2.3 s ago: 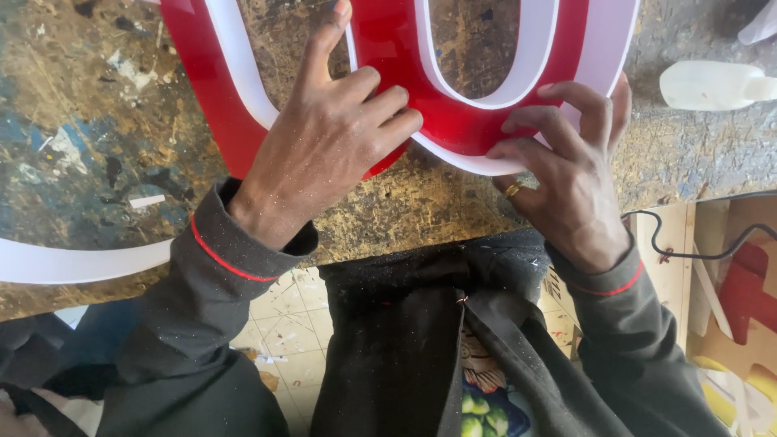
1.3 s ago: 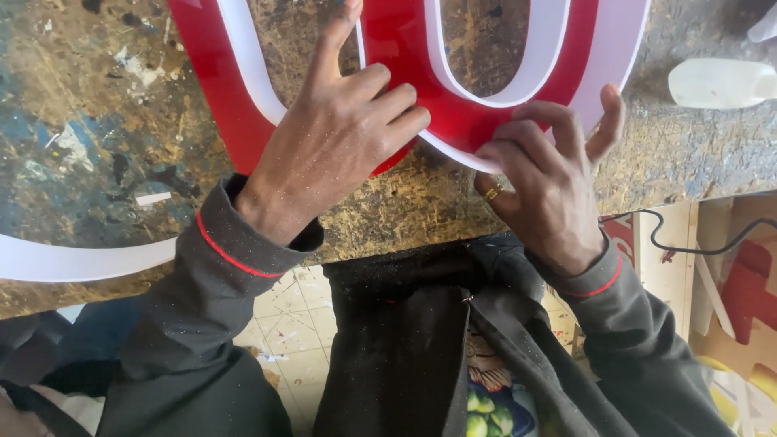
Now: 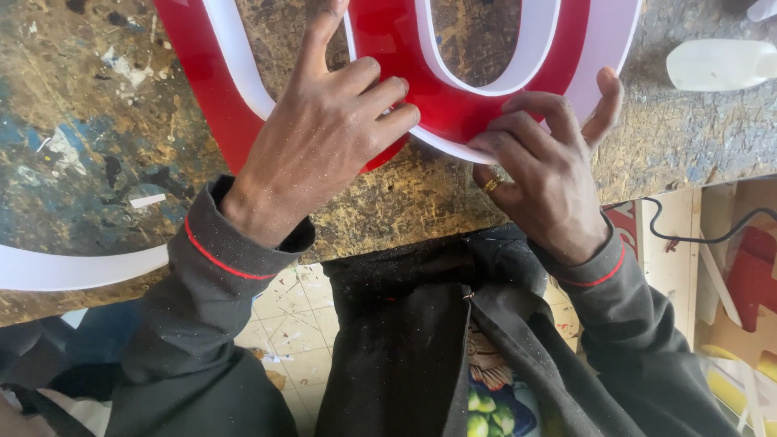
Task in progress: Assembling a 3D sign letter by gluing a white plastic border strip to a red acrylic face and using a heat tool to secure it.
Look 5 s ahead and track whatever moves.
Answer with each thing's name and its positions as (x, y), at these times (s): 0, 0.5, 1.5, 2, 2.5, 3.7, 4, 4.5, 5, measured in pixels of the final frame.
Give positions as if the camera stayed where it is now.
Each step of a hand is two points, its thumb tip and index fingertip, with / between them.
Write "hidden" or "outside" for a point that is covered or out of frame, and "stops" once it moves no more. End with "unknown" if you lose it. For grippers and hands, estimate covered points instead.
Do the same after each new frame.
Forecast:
red acrylic letter with white border strip: (391, 51) (392, 55) (384, 46) (379, 45) (383, 46) (392, 32) (390, 33) (393, 38) (395, 39)
left hand: (379, 89)/(385, 107) (374, 89)/(388, 107) (361, 133)/(395, 114) (366, 113)/(381, 113) (373, 107)/(384, 112) (392, 102)/(409, 106) (388, 99)/(406, 112) (397, 95)/(406, 113) (397, 96)/(410, 108)
right hand: (486, 144)/(479, 146) (554, 148)/(573, 117) (530, 151)/(512, 143) (560, 160)/(513, 141) (481, 160)/(487, 155) (521, 144)/(503, 136) (518, 142)/(506, 133) (523, 145)/(497, 134) (529, 144)/(500, 131)

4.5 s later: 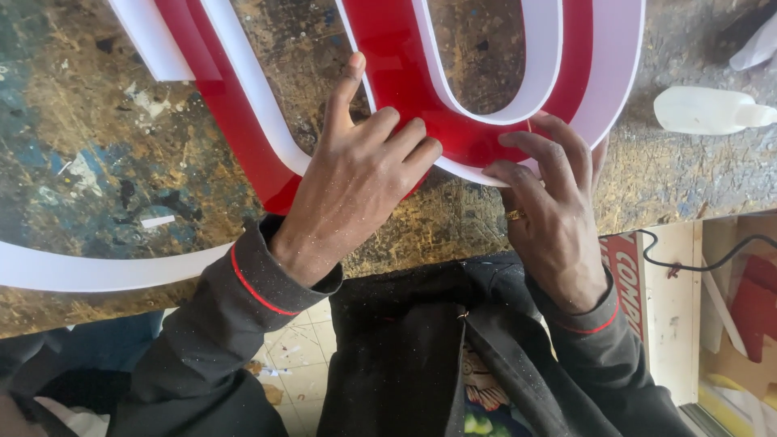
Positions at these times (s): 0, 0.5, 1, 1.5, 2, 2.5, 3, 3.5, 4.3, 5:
translucent glue squeeze bottle with thin nozzle: (704, 110) (704, 110) (704, 110) (704, 110) (704, 110) (704, 110) (742, 119) (640, 161) (549, 154) (589, 140)
left hand: (400, 130)/(409, 148) (401, 131)/(412, 143) (400, 131)/(414, 141) (402, 133)/(414, 142) (403, 130)/(411, 143) (395, 130)/(414, 139) (395, 149)/(422, 136) (408, 159)/(422, 139) (412, 149)/(421, 141) (409, 152)/(421, 140)
right hand: (520, 180)/(495, 170) (525, 179)/(497, 168) (514, 178)/(495, 169) (518, 176)/(496, 168) (515, 174)/(498, 169) (542, 205)/(569, 173) (726, 135)/(764, 91) (613, 157)/(615, 126) (518, 150)/(529, 121) (558, 138)/(553, 127)

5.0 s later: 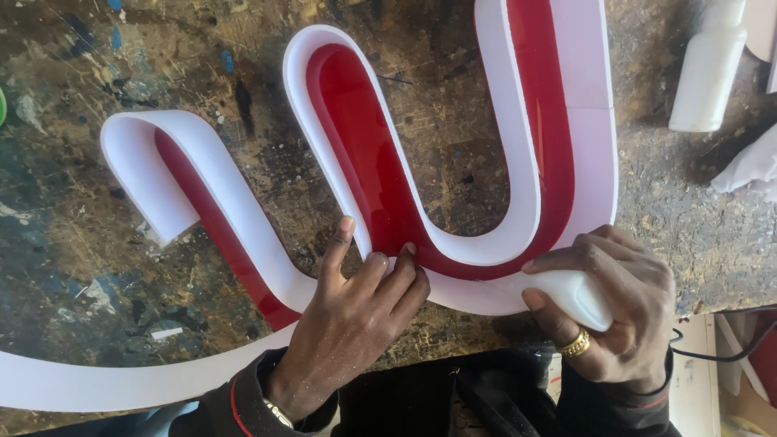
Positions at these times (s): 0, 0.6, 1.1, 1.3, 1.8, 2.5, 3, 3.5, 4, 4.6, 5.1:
translucent glue squeeze bottle with thin nozzle: (568, 296) (544, 303) (560, 300) (588, 291) outside (731, 243) stops
left hand: (400, 276)/(411, 268) (404, 275)/(412, 269) (401, 275)/(412, 267) (397, 272)/(408, 268) (380, 266)/(411, 262) (382, 263)/(404, 266) (389, 269)/(406, 260) (403, 269)/(416, 259) (403, 271)/(419, 260) (404, 269)/(421, 265) (405, 260)/(411, 282)
right hand: (537, 299)/(534, 276) (509, 301)/(510, 276) (526, 297)/(530, 282) (537, 270)/(549, 274) outside (700, 347)/outside (551, 304)/(606, 251) (570, 280)/(621, 222) (563, 285)/(622, 224) (503, 301)/(518, 293) (511, 284)/(492, 287)

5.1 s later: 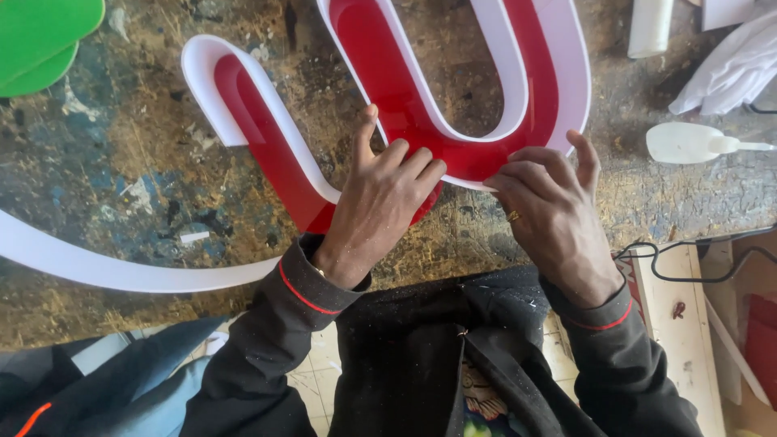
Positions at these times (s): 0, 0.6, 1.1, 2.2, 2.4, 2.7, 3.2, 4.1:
left hand: (413, 164)/(418, 180) (415, 162)/(419, 177) (418, 160)/(420, 177) (416, 169)/(429, 159) (418, 169)/(425, 164) (407, 168)/(428, 158) stops
right hand: (505, 185)/(489, 183) (504, 184)/(487, 183) (507, 184)/(487, 182) (502, 190)/(483, 177) (505, 188)/(486, 177) (552, 188)/(538, 147) (501, 208)/(498, 173) (467, 188)/(488, 186)

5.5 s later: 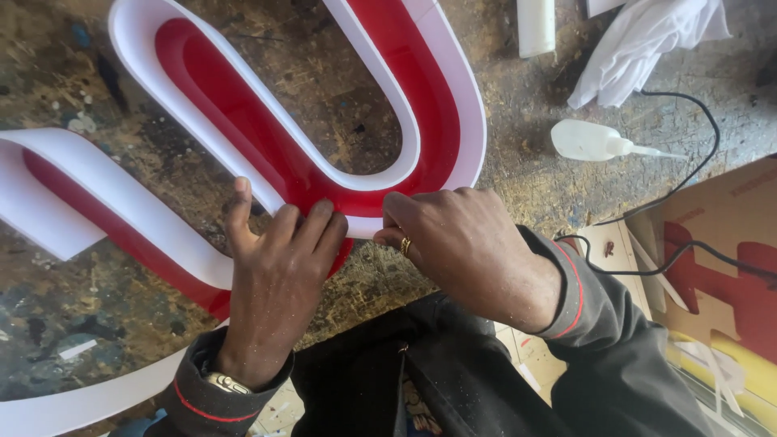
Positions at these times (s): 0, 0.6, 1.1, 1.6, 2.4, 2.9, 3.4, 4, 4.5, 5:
left hand: (309, 229)/(328, 215) (311, 230)/(329, 215) (303, 227)/(329, 216) (308, 230)/(331, 219) (313, 230)/(332, 212) (312, 230)/(332, 216) (324, 237)/(335, 217) (317, 236)/(336, 212) (322, 234)/(336, 212) (323, 231)/(336, 212)
right hand: (385, 239)/(416, 231) (386, 247)/(407, 227) (376, 244)/(406, 240) (383, 240)/(398, 235) (416, 224)/(403, 219) (405, 216)/(424, 237) (406, 233)/(423, 232) (418, 236)/(425, 235) (420, 231)/(425, 231) (411, 240)/(415, 239)

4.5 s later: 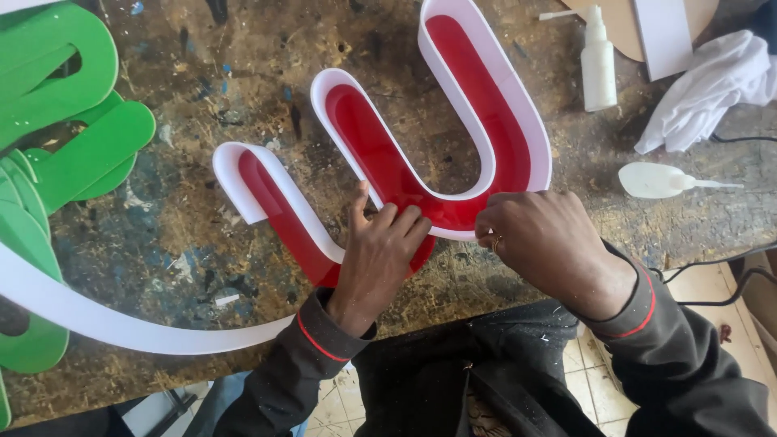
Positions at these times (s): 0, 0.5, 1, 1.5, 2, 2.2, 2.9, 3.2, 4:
red acrylic letter with white border strip: (391, 177) (391, 178) (393, 180) (393, 180) (393, 180) (394, 179) (394, 174) (394, 174) (408, 166)
black corded heat tool: hidden hidden hidden hidden hidden hidden hidden (79, 285) (47, 313)
left hand: (408, 240)/(421, 222) (409, 237)/(421, 222) (413, 235)/(422, 223) (419, 234)/(423, 222) (415, 236)/(422, 223) (417, 233)/(423, 221) (418, 233)/(429, 219) (418, 231)/(427, 219) (452, 206)/(456, 209)
right hand: (489, 240)/(493, 243) (481, 248)/(484, 249) (478, 256)/(481, 244) (450, 239)/(451, 216) (491, 237)/(487, 221) (525, 226)/(505, 212) (541, 233)/(508, 197) (538, 237)/(505, 209) (136, 300)/(82, 317)

